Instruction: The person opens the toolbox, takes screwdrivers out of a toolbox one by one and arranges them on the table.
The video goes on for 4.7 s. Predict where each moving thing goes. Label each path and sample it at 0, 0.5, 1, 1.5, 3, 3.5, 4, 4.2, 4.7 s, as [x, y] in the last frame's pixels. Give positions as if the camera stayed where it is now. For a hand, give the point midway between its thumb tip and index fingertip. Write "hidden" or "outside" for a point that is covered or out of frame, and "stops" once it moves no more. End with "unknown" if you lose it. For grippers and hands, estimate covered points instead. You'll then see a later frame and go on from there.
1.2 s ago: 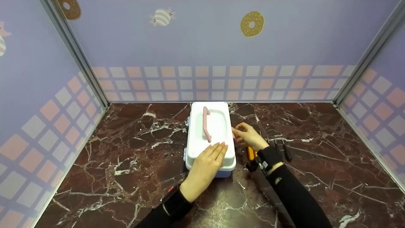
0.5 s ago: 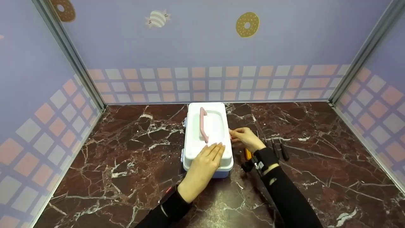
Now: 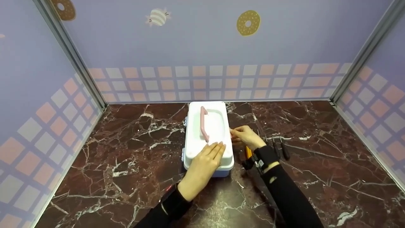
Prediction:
white and blue toolbox with pink handle: [208, 137] [208, 138] [209, 138] [209, 138] [208, 137] [202, 137] [191, 136] [188, 135] [180, 132]
left hand: [220, 151] [221, 153] [211, 144] [213, 144] [223, 153] [212, 154] [195, 153] [187, 150] [163, 145]
right hand: [226, 131] [232, 127] [244, 127] [250, 131] unknown

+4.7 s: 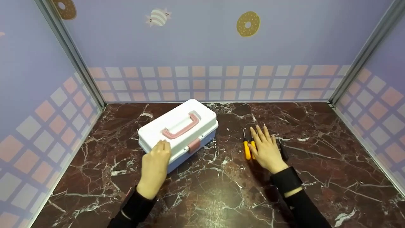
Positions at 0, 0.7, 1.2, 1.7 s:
white and blue toolbox with pink handle: [179, 132] [172, 125] [169, 118] hidden
left hand: [162, 144] [152, 135] [148, 124] unknown

